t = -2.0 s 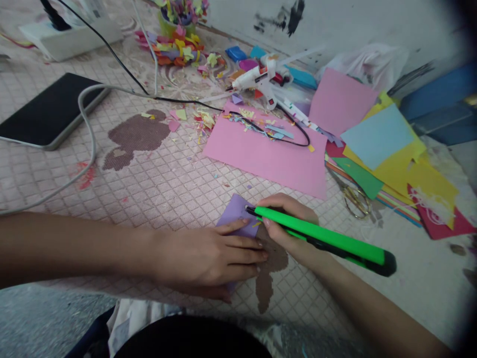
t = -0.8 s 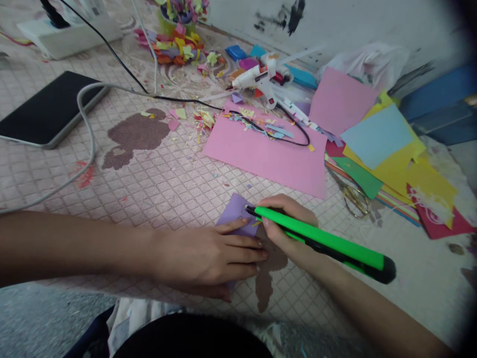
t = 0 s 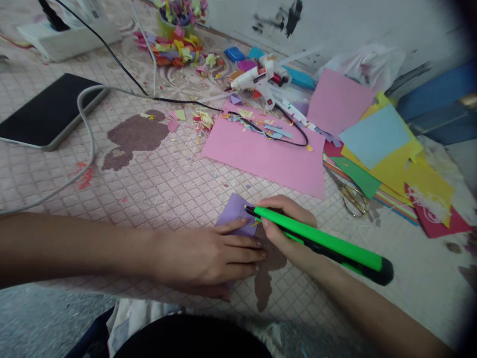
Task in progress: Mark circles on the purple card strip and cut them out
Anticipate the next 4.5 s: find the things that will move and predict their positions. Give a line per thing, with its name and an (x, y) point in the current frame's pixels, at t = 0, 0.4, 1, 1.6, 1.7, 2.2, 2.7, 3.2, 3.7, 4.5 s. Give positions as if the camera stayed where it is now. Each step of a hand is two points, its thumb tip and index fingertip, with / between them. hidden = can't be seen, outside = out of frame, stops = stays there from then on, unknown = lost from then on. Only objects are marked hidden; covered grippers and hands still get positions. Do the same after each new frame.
green and black utility knife: (321, 244) (320, 244) (333, 239) (341, 226) (343, 225) (332, 224) (326, 224) (320, 224) (318, 215) (300, 211)
left hand: (234, 300)/(262, 276) (234, 299)/(261, 275) (241, 301)/(264, 269) (236, 221)/(242, 218) (234, 217)/(240, 207) (234, 225)/(232, 198) (212, 233)/(253, 206) (220, 242)/(254, 207) (225, 211)/(242, 196) (224, 206)/(239, 201)
right hand: (265, 219)/(258, 211) (264, 218)/(257, 210) (273, 215)/(268, 205) (286, 206)/(282, 196) (289, 206)/(284, 196) (281, 212)/(275, 201) (273, 215)/(267, 204) (270, 232)/(261, 217) (265, 213)/(259, 200) (251, 214)/(236, 206)

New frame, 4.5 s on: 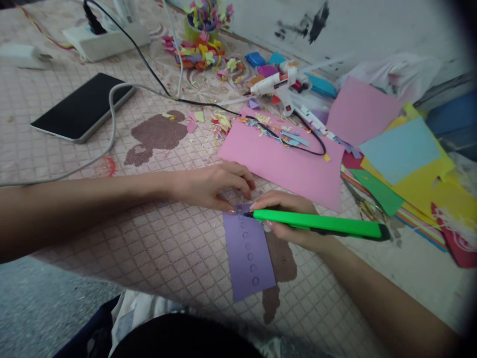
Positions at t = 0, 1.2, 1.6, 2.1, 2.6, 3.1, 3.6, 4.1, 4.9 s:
green and black utility knife: (319, 223) (317, 225) (316, 227) (318, 230) (318, 230) (318, 230) (318, 233) (322, 230) (318, 233)

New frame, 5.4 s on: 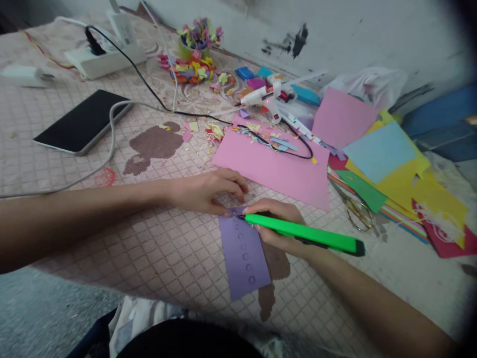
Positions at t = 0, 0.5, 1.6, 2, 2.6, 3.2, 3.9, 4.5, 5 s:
green and black utility knife: (303, 233) (312, 226) (307, 242) (306, 241) (305, 241) (307, 235) (306, 239) stops
left hand: (232, 213)/(246, 207) (223, 237)/(257, 211) (228, 237)/(260, 212) (228, 237)/(261, 209) (227, 237)/(260, 208) (230, 238)/(259, 210) (231, 231)/(260, 212) stops

